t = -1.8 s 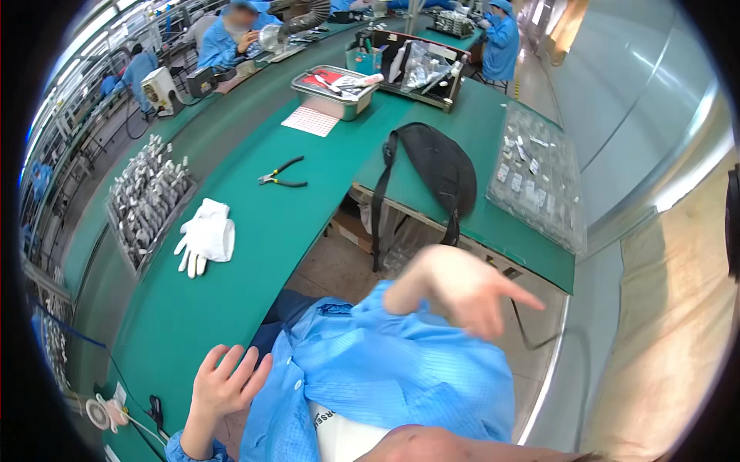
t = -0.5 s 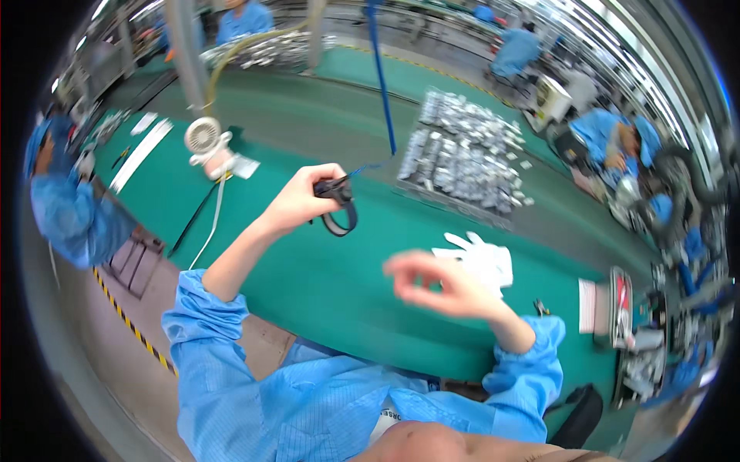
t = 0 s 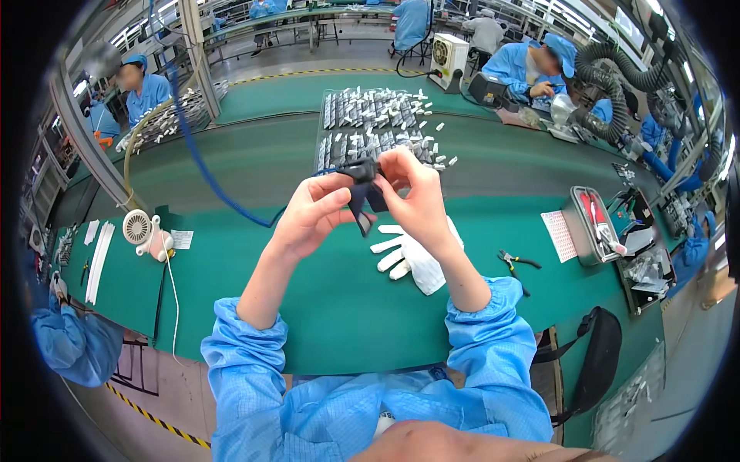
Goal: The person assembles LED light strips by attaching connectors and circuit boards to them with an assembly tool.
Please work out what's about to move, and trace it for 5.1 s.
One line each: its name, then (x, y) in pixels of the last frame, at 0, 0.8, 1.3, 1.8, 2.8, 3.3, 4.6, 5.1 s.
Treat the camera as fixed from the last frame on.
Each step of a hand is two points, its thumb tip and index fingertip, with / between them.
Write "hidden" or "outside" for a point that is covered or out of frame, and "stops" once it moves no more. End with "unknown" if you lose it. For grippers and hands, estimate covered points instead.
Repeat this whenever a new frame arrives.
left hand: (348, 191)/(364, 183) (349, 206)/(351, 190) (347, 195)/(340, 166) (346, 208)/(358, 170) (323, 202)/(351, 189) (314, 191)/(333, 159) (371, 207)/(374, 200) (352, 260)/(354, 256)
right hand: (376, 181)/(379, 168) (375, 192)/(362, 180) (361, 202)/(342, 200) (360, 215)/(348, 192) (351, 212)/(346, 200) (342, 226)/(334, 210) (333, 303)/(337, 286) unknown

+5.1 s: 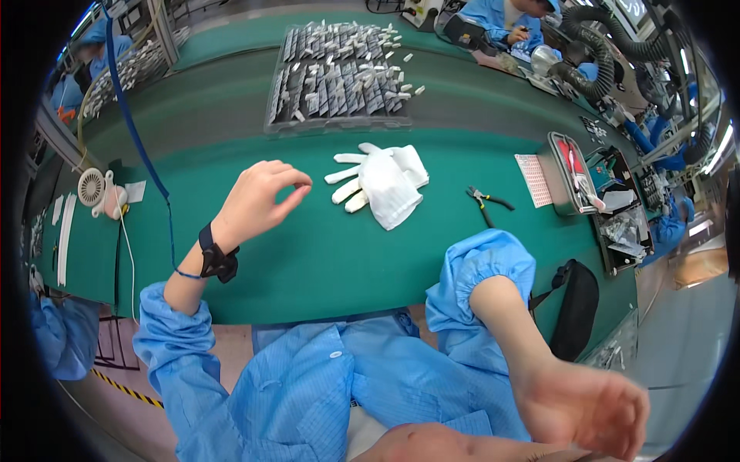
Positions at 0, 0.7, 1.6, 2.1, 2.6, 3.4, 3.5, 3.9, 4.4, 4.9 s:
left hand: (302, 190)/(304, 185) (308, 207)/(310, 201) (309, 195)/(308, 189) (275, 140)/(267, 140) (272, 104)/(285, 114) (370, 197)/(357, 202) (377, 202)/(362, 208) (381, 203)/(364, 213) (361, 188)/(335, 188) (353, 135)/(341, 139)
right hand: outside outside (383, 180)/(393, 178) (329, 96)/(318, 103) (311, 129)/(302, 125) (316, 102)/(341, 53) (331, 96)/(331, 75) (364, 76)/(323, 68) (420, 67)/(343, 46) (320, 113)/(298, 85)

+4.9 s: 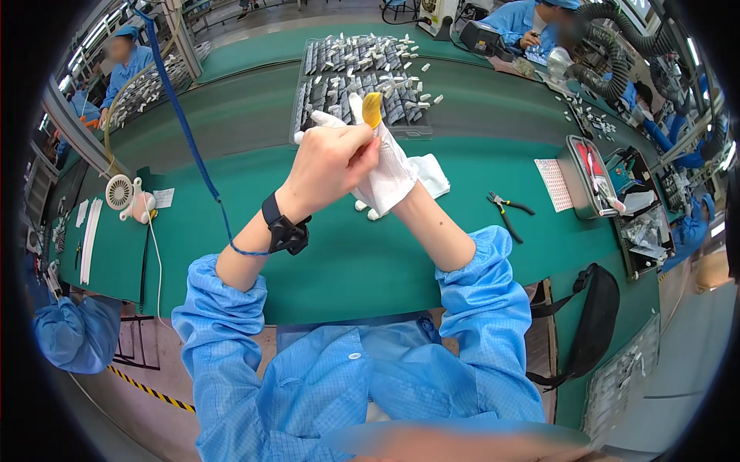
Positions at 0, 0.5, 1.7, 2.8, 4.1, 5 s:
left hand: (375, 145)/(364, 149) (337, 119)/(340, 150) (360, 136)/(362, 137) (331, 122)/(344, 101) (334, 114)/(357, 107) (335, 117)/(264, 78)
right hand: (343, 124)/(321, 98) (342, 135)/(351, 81) (415, 153)/(388, 115) (362, 137)/(362, 118) (297, 185)/(283, 165) (324, 145)/(335, 143)

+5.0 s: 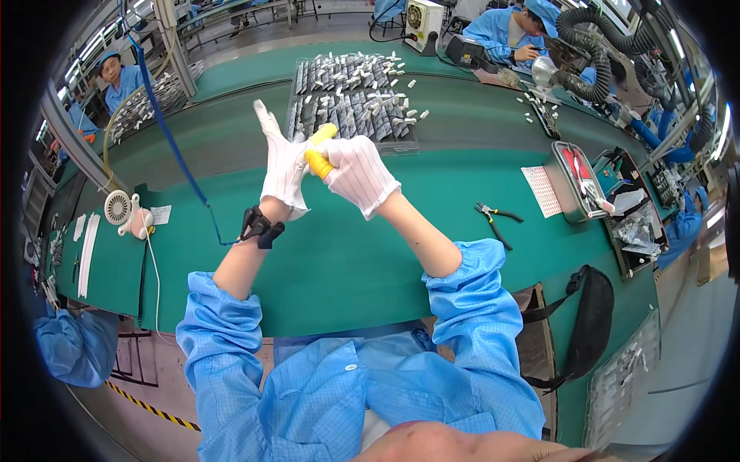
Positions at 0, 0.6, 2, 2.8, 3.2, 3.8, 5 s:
stack of LED circuit strips with connectors: (541, 115) (541, 115) (541, 115) (541, 115) (541, 115) (541, 115) (475, 83)
left hand: (322, 136)/(254, 100) (293, 154)/(282, 100) (306, 166)/(297, 121) (291, 163)/(312, 131) (310, 183)/(314, 149) (261, 205)/(258, 171) (276, 196)/(265, 165)
right hand: (313, 163)/(323, 161) (320, 170)/(310, 165) (316, 188)/(310, 181) (312, 194)/(323, 186) (302, 212)/(311, 209) (447, 113)/(473, 98) (489, 106)/(482, 102)

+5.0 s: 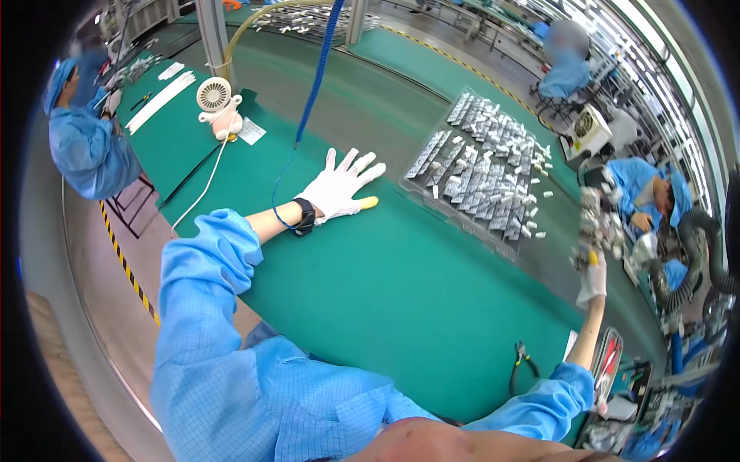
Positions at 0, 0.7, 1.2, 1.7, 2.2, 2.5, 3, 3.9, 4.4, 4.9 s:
stack of LED circuit strips with connectors: (593, 229) (420, 281) (415, 286) stops
LED circuit strip with white connectors: hidden (431, 261) (417, 266) (438, 256) (429, 269) (428, 269) (424, 269) (409, 269) (415, 271) (410, 267)
left hand: (371, 201)/(381, 166) (383, 256)/(404, 228) (375, 260)/(385, 220) (383, 251)/(391, 216) (375, 269)/(387, 234) (371, 273)/(384, 237) (372, 255)/(376, 227) (364, 228)/(369, 206) (367, 228)/(372, 213) (364, 227)/(368, 203)
right hand: (588, 254)/(585, 247) (470, 281)/(473, 262) (459, 290)/(465, 277) (506, 274)/(504, 255) (492, 293)/(496, 278) (495, 296)/(498, 279) (491, 300)/(495, 282) (478, 305)/(488, 279) (487, 306)/(486, 281) (480, 304)/(486, 274)

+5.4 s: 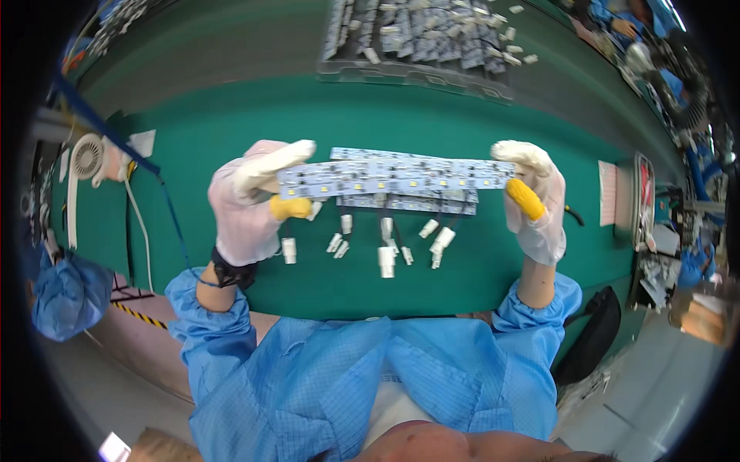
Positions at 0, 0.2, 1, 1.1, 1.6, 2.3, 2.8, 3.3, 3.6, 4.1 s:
LED circuit strip with white connectors: (398, 177) (374, 182) (410, 173) (410, 164) (386, 168) (405, 163) (376, 158) (226, 11) stops
left hand: (315, 198)/(304, 145) (318, 210)/(305, 151) (309, 159)/(299, 120) (303, 162)/(289, 117) (312, 204)/(316, 156) (282, 157)/(304, 142) (288, 168)/(330, 140) (239, 91)/(231, 66) (320, 163)/(308, 97) (328, 197)/(327, 149)
right hand: (519, 193)/(501, 149) (523, 202)/(500, 146) (508, 211)/(494, 151) (515, 204)/(495, 148) (524, 175)/(482, 138) (515, 162)/(489, 174) (510, 156)/(481, 143) (472, 154)/(469, 125) (469, 172)/(471, 158) (508, 167)/(496, 131)

